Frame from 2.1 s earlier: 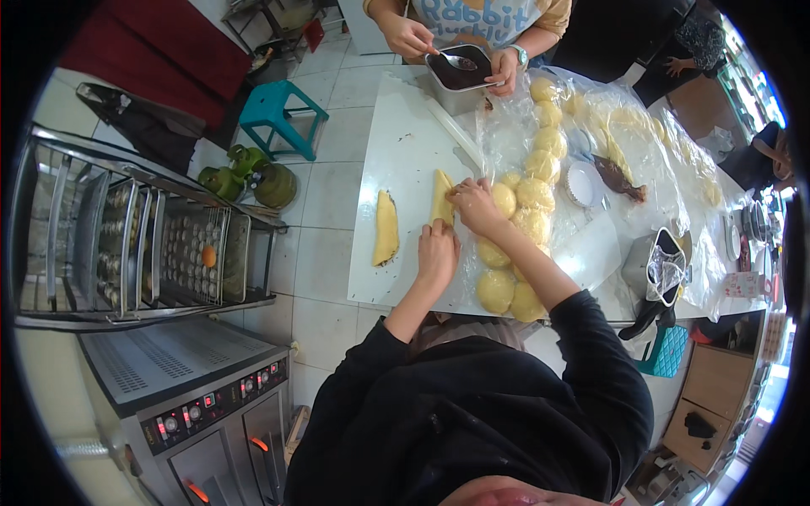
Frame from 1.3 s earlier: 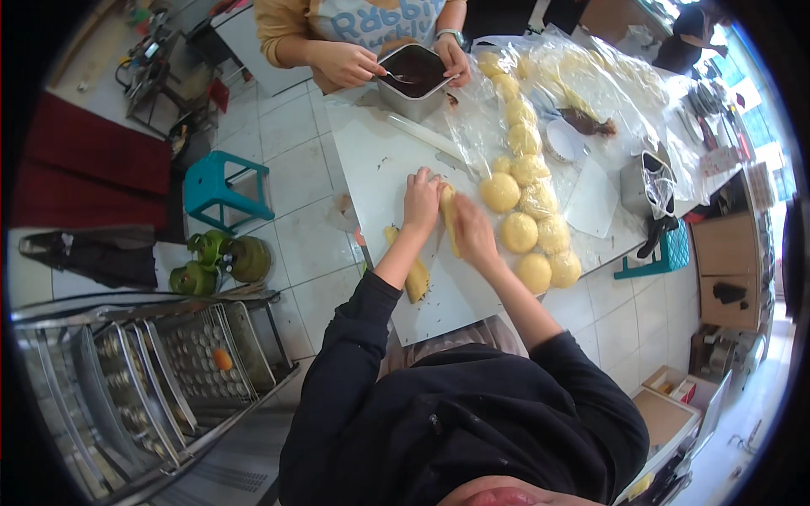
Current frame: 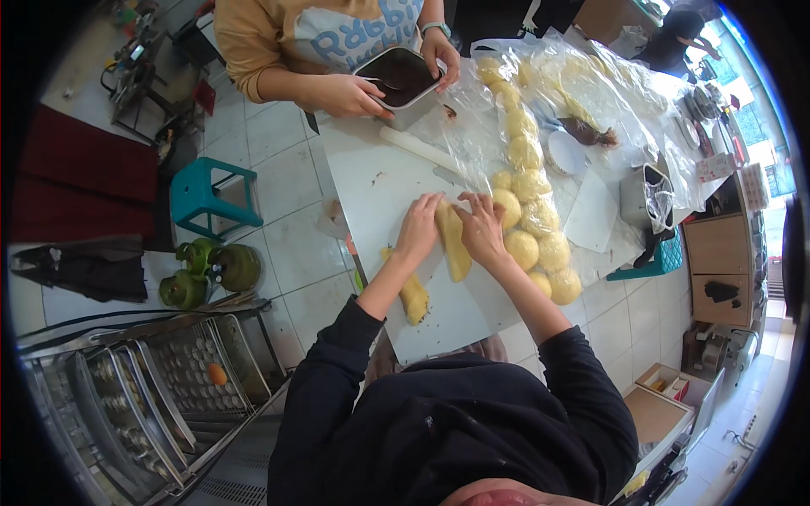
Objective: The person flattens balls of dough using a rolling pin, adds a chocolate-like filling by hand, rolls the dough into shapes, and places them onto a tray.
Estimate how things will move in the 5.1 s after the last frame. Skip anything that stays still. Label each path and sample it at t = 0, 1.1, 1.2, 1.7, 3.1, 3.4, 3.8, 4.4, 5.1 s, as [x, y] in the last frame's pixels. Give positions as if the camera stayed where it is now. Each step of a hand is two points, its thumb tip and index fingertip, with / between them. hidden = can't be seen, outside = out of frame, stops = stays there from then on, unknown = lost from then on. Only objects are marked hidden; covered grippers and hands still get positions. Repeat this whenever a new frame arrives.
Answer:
left hand: [428, 216]/[440, 197] [393, 266]/[393, 250] [392, 275]/[396, 263] [421, 329]/[422, 306] [390, 252]/[389, 247] [385, 252]/[377, 235] [417, 315]/[411, 308] [420, 328]/[404, 313] [437, 322]/[413, 307]
right hand: [466, 220]/[454, 201] [484, 253]/[483, 213] [486, 265]/[485, 227] [453, 310]/[430, 292] [401, 250]/[402, 249] [431, 291]/[424, 269] [452, 322]/[432, 306] [442, 318]/[421, 317] [421, 154]/[427, 139]

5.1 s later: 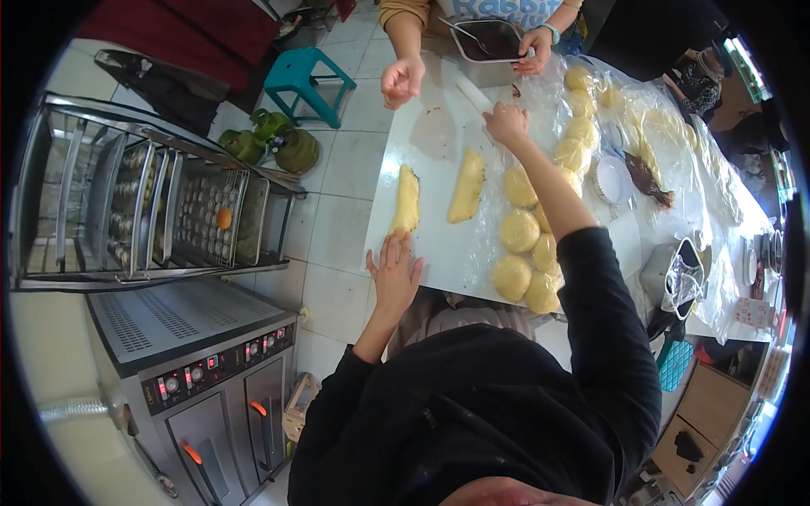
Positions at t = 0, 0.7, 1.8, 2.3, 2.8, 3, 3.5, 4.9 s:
white rolling pin: [482, 104] [418, 184] [406, 222] [425, 212] [442, 150] [446, 141] [451, 168] [446, 133]
left hand: [416, 257]/[403, 230] [410, 170]/[396, 138] [400, 209]/[391, 178] [396, 217]/[404, 197] [439, 118]/[432, 94] [444, 98]/[437, 96] [451, 141]/[447, 134] [452, 101]/[449, 80]
right hand: [485, 117]/[497, 108] [437, 170]/[450, 143] [422, 219]/[434, 189] [449, 221]/[439, 198] [467, 118]/[483, 95] [475, 100]/[487, 96] [474, 144]/[489, 142] [481, 102]/[502, 89]

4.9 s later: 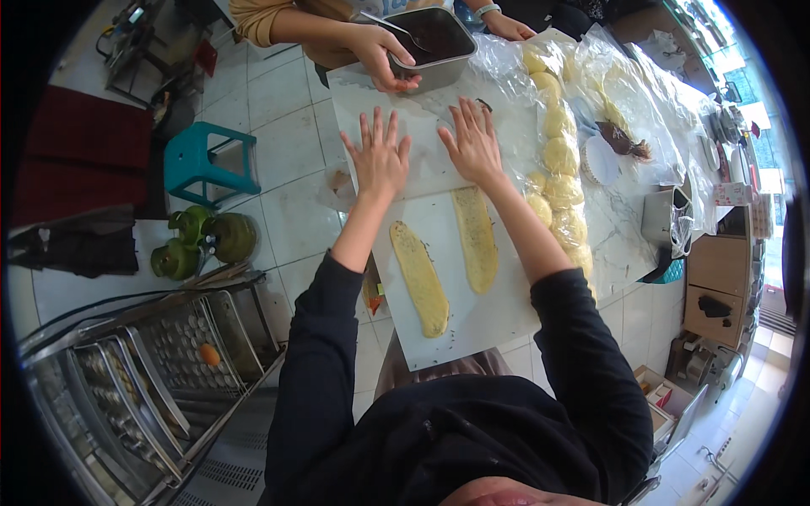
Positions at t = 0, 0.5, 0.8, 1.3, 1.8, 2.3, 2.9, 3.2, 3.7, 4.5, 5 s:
white rolling pin: [428, 187] [419, 206] [421, 258] [452, 336] [609, 230] [601, 244] stops
white plastic dough scraper: [615, 227] [615, 227] [615, 227] [615, 227] [615, 227] [615, 227] [615, 227] [615, 227] [536, 54] [496, 254] [493, 251]
left hand: [409, 139]/[393, 112] [387, 189]/[379, 201] [385, 209]/[369, 196] [437, 340]/[427, 318] [459, 296]/[441, 266] [368, 290]/[345, 253] [296, 348]/[268, 325] [309, 356]/[280, 327] [337, 367]/[306, 337] [474, 278]/[467, 205] [477, 277]/[462, 204]
right hand: [442, 128]/[457, 101] [438, 194]/[458, 190] [421, 217]/[429, 183] [473, 326]/[461, 315] [607, 237]/[618, 228] [514, 88]/[491, 76] [542, 85]/[532, 72] [533, 115]/[516, 113] [577, 48]/[573, 54] [510, 256]/[527, 231] [500, 255]/[514, 219]

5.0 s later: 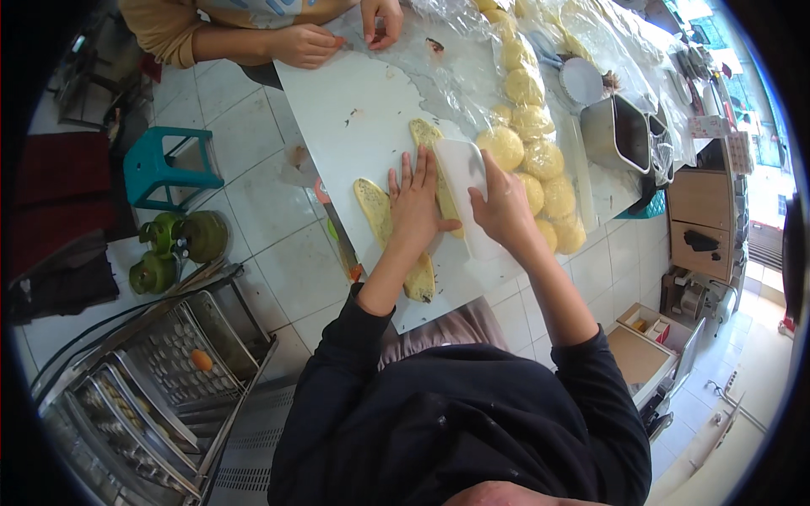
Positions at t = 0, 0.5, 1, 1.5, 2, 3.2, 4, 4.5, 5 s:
white plastic dough scraper: [467, 197] [485, 217] [468, 180] [460, 176] [518, 186] [439, 285] [423, 242] [619, 120] [638, 141]
left hand: [455, 224]/[427, 149] [454, 217]/[428, 142] [438, 160]/[423, 127] [436, 164]/[422, 129] [422, 199]/[394, 149] [411, 263]/[376, 205] [387, 222]/[371, 191] [372, 258]/[357, 238] [383, 271]/[379, 258]
right hand: [474, 194]/[484, 155] [491, 202]/[497, 163] [471, 166]/[480, 129] [460, 167]/[467, 125] [521, 194]/[527, 169] [444, 265]/[445, 233] [432, 240]/[437, 209] [635, 116]/[651, 122] [460, 268]/[459, 244]

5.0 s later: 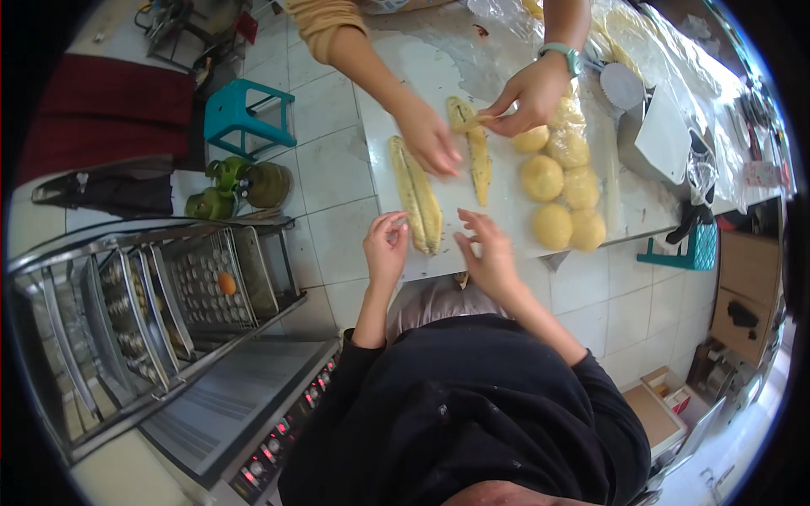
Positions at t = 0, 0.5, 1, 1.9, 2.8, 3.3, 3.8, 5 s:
long filled yellow dough piece: [415, 195] [412, 188] [400, 180] [419, 180] [417, 180] [415, 183] [416, 181] [411, 174]
left hand: [403, 225]/[403, 213] [416, 211]/[426, 214] [389, 191]/[386, 175] [408, 204]/[400, 190] [414, 213]/[411, 205] [405, 208]/[396, 192] [420, 228]/[428, 221] [409, 183]/[412, 154]
right hand: [469, 231]/[471, 207] [432, 219]/[438, 211] [452, 234]/[457, 226] [461, 228]/[470, 222] [455, 214]/[466, 209] [418, 220]/[426, 211] [421, 226]/[428, 217] [441, 192]/[430, 175]

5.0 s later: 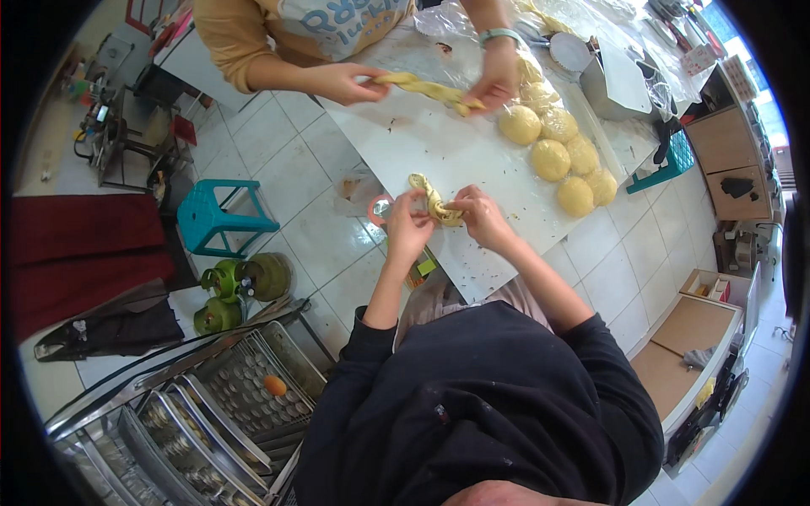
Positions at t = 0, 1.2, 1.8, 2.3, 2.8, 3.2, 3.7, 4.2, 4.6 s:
long filled yellow dough piece: [435, 205] [436, 199] [438, 193] [451, 176] [576, 257] [578, 235] [604, 248] [629, 225] [635, 197]
metal baking tray with shaped buns: hidden hidden hidden hidden [500, 230] [523, 252] [519, 242] [490, 225] [481, 230]
left hand: [430, 216]/[421, 187] [445, 205]/[430, 178] [440, 207]/[418, 181] [427, 235]/[393, 232] [504, 237]/[495, 236] [552, 308]/[546, 305] [542, 291]/[537, 289] [496, 254]/[487, 243] [550, 191]/[546, 188]
right hand: [464, 211]/[449, 200] [454, 195]/[444, 184] [445, 203]/[445, 178] [457, 197]/[444, 165] [583, 265]/[568, 247] [581, 246]/[573, 223] [604, 260]/[600, 236] [631, 232]/[627, 214] [637, 204]/[631, 188]

